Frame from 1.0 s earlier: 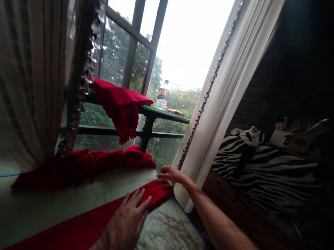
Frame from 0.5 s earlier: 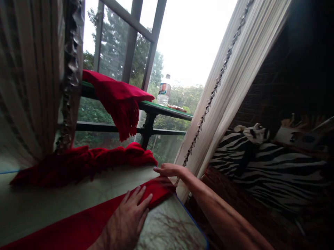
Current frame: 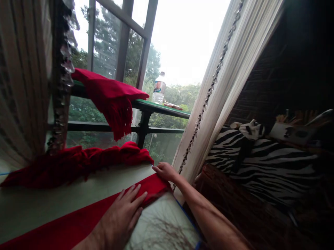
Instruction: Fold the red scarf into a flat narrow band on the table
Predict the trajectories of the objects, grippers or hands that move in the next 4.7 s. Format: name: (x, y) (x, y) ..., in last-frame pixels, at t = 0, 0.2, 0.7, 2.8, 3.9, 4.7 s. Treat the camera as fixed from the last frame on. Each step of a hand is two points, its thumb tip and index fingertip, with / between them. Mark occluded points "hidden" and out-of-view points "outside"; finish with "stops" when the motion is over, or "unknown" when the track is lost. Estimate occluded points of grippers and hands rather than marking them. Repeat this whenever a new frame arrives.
red scarf folded into a band: (86, 220) (86, 218) (101, 209) (97, 209) (91, 214) (91, 224)
left hand: (139, 209)/(147, 196) (148, 198)/(150, 199) (159, 189)/(159, 193) (158, 196)/(164, 185) (159, 198)/(162, 181) (139, 185)/(141, 174)
right hand: (153, 168)/(154, 164) (158, 168)/(159, 164) (166, 190)/(162, 179) (168, 189)/(164, 173) (157, 172)/(160, 172) (145, 171)/(142, 167)

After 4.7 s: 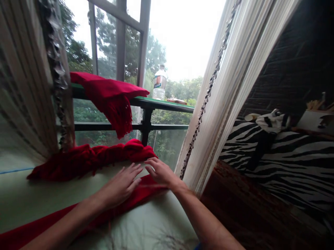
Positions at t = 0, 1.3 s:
red scarf folded into a band: (97, 215) (69, 231)
left hand: (140, 181)/(144, 171) (61, 223)/(76, 202)
right hand: (146, 168)/(144, 164) (144, 177)/(139, 173)

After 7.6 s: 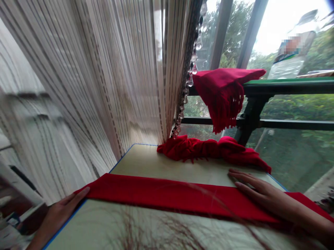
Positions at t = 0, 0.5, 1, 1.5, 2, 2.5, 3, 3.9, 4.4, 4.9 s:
red scarf folded into a band: (185, 197) (184, 196) (183, 195) (188, 198) (195, 198) (198, 198) (195, 197) (189, 198) (185, 197) (183, 196)
right hand: (236, 185)/(227, 174) (236, 185)/(227, 174) (235, 184)/(227, 174) (236, 184)/(228, 174) (237, 184)/(229, 174) (237, 184)/(229, 175) (212, 197)/(203, 176) (197, 214)/(189, 185) (198, 215)/(188, 186) (184, 205)/(181, 179)

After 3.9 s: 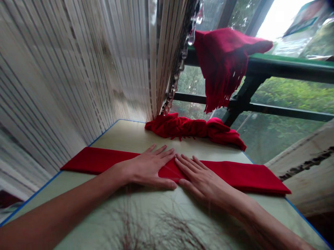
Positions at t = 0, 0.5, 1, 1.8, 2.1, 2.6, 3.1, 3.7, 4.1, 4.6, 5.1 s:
left hand: (179, 189)/(178, 155) (175, 184)/(176, 156) (174, 187)/(171, 152) (174, 182)/(174, 154) (167, 160)/(167, 154) (164, 158)/(165, 158) (164, 153)/(165, 153) (167, 155)/(165, 152) (175, 176)/(175, 155) stops
right hand: (179, 183)/(173, 159) (179, 184)/(173, 160) (167, 176)/(167, 154) (172, 175)/(171, 154) (172, 175)/(171, 154) (172, 173)/(172, 154) (184, 156)/(186, 159) (186, 154)/(186, 155) (175, 173)/(174, 154) stops

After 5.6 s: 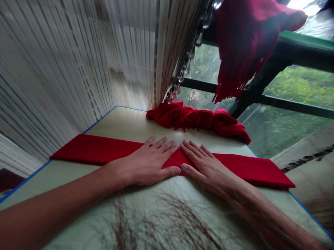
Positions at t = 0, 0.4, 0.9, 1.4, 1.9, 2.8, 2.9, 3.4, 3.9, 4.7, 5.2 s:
left hand: (182, 171)/(179, 147) (182, 172)/(180, 147) (183, 172)/(179, 147) (177, 165)/(175, 144) (174, 158)/(175, 141) (178, 171)/(180, 148) (180, 172)/(182, 148) (180, 165)/(179, 146) (178, 165)/(173, 144) (184, 170)/(180, 147) (182, 170)/(179, 147)
right hand: (180, 166)/(179, 145) (181, 167)/(178, 145) (183, 161)/(180, 142) (182, 164)/(181, 145) (198, 147)/(191, 131) (185, 166)/(180, 144) (184, 169)/(178, 145) (180, 175)/(175, 147) (183, 169)/(179, 146) (182, 170)/(179, 146) (185, 164)/(181, 144)

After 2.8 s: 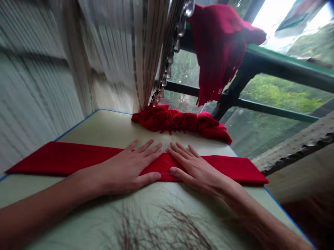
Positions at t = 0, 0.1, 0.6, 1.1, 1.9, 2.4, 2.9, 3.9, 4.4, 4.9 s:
red scarf folded into a band: (163, 166) (164, 166) (160, 164) (162, 165) (163, 164) (164, 165) (165, 165) (145, 161) (155, 162) (139, 158)
left hand: (162, 176)/(166, 152) (164, 177)/(167, 152) (164, 170)/(164, 150) (162, 170)/(159, 148) (168, 174)/(166, 150) (167, 175)/(165, 151) (168, 174)/(165, 151) (204, 167)/(204, 151) (214, 174)/(206, 154) (205, 165)/(200, 150)
right hand: (169, 170)/(166, 148) (168, 173)/(163, 149) (165, 180)/(160, 151) (168, 174)/(165, 150) (167, 174)/(165, 150) (170, 168)/(167, 148) (172, 169)/(168, 148) (218, 127)/(204, 123) (205, 137)/(197, 136) unknown

